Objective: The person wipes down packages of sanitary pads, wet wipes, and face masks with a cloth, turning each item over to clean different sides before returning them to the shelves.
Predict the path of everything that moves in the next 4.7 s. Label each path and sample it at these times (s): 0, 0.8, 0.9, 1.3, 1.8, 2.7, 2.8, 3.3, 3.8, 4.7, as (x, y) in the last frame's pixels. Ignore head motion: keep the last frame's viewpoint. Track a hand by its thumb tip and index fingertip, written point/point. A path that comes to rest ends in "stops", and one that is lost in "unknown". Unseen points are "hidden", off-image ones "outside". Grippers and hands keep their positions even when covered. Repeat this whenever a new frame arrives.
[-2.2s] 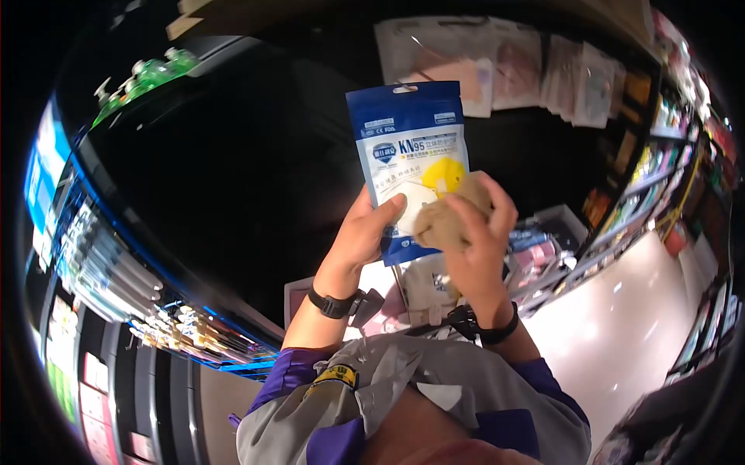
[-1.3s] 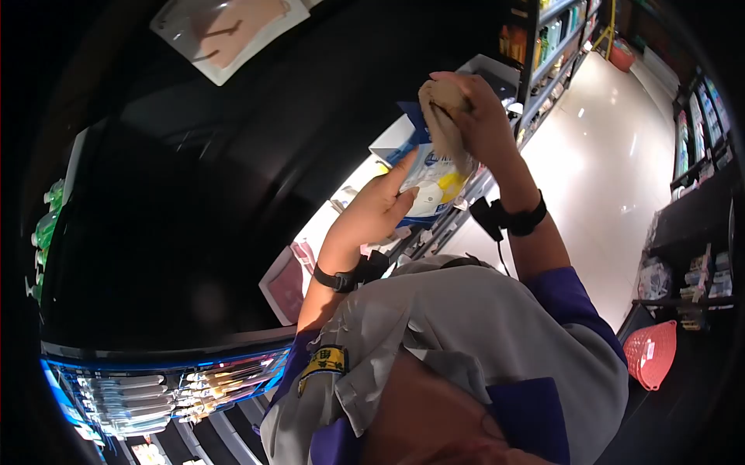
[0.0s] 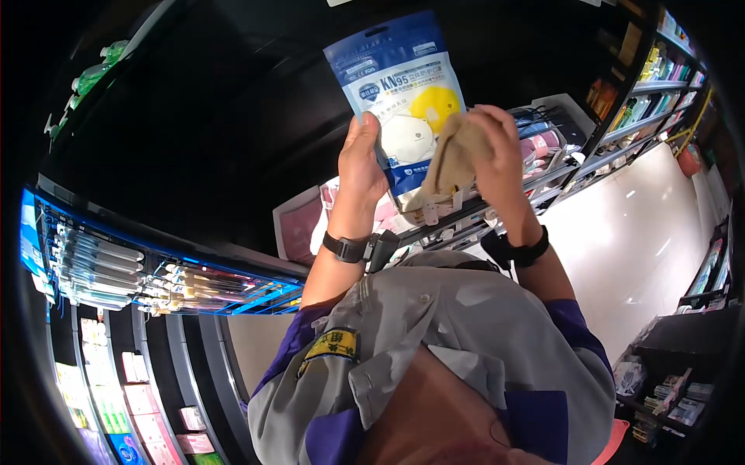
blue KN95 mask package: (403, 110) (401, 89) (399, 87) (375, 94) (361, 86) (372, 138) (390, 143) (434, 171) (511, 202) (468, 227)
tan cleaning cloth: (458, 157) (398, 172) (397, 164) (419, 112) (340, 122) (402, 118) (415, 123) (447, 170) (558, 181) (470, 183)
left hand: (368, 110)/(385, 95) (361, 112)/(408, 103) (378, 110)/(408, 116) (374, 122)/(385, 120) (357, 149)/(361, 145) (345, 124)/(364, 105) (371, 126)/(394, 111) (440, 159)/(467, 141) (505, 172)/(516, 152) (469, 189)/(480, 175)
right hand: (462, 143)/(461, 116) (407, 174)/(386, 152) (405, 165)/(387, 143) (424, 111)/(419, 77) (346, 116)/(326, 96) (418, 109)/(411, 86) (432, 113)/(428, 91) (457, 158)/(457, 144) (542, 180)/(568, 158) (470, 180)/(460, 161)

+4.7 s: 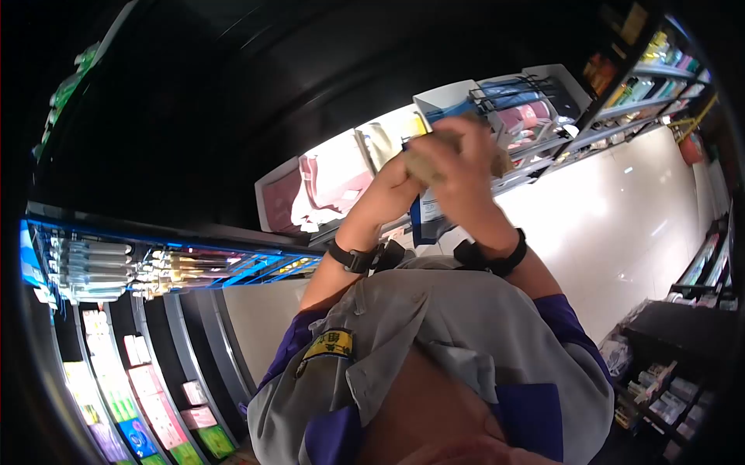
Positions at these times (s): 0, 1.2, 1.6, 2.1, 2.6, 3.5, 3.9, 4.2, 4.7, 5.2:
blue KN95 mask package: (426, 209) (367, 99) (326, 84) (306, 65) (150, 71) (173, 35) (185, 21) stops
tan cleaning cloth: (428, 163) (371, 161) (386, 150) (388, 150) (260, 74) (274, 25) (272, 17) (291, 28) (387, 14) outside
left hand: (428, 169)/(441, 154) (352, 104)/(354, 83) (321, 97)/(321, 73) (295, 102)/(282, 78) (183, 120)/(178, 95) (171, 76)/(179, 53) (187, 54)/(187, 42) (203, 70)/(204, 62) (311, 45)/(309, 36) outside
right hand: (429, 159)/(416, 141) (367, 160)/(355, 142) (383, 148)/(386, 97) (354, 84)/(360, 73) (209, 23)/(230, 25) outside outside outside outside outside

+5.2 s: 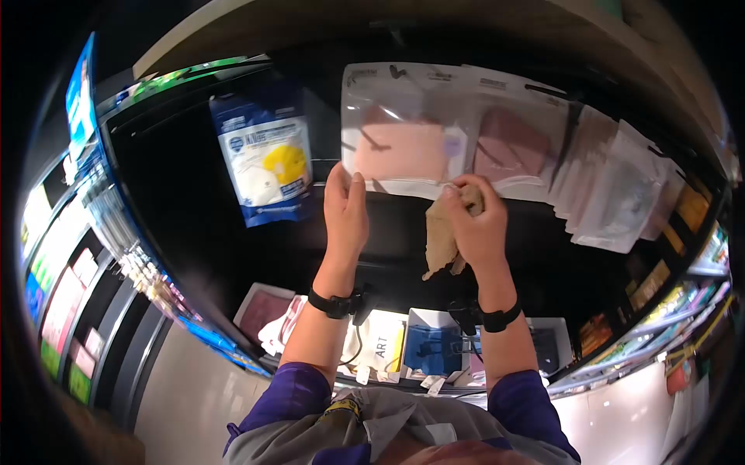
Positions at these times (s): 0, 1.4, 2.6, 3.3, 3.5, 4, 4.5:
tan cleaning cloth: (448, 230) (435, 357) (214, 360) (162, 384) (214, 319) (216, 328) (262, 303)
clear pouch with peach face mask: (403, 133) (337, 209) (223, 337) (200, 368) (188, 386) (196, 383) (226, 365)
left hand: (357, 174)/(355, 166) (278, 206)/(272, 213) (245, 369)/(242, 337) (210, 405)/(187, 368) (193, 403)/(164, 360) (195, 397)/(165, 352) (209, 364)/(194, 329)
right hand: (448, 190)/(457, 178) (477, 269)/(476, 268) (219, 368)/(198, 344) (176, 383)/(149, 377) (222, 323)/(206, 311) (226, 330)/(207, 314) (242, 323)/(244, 297)

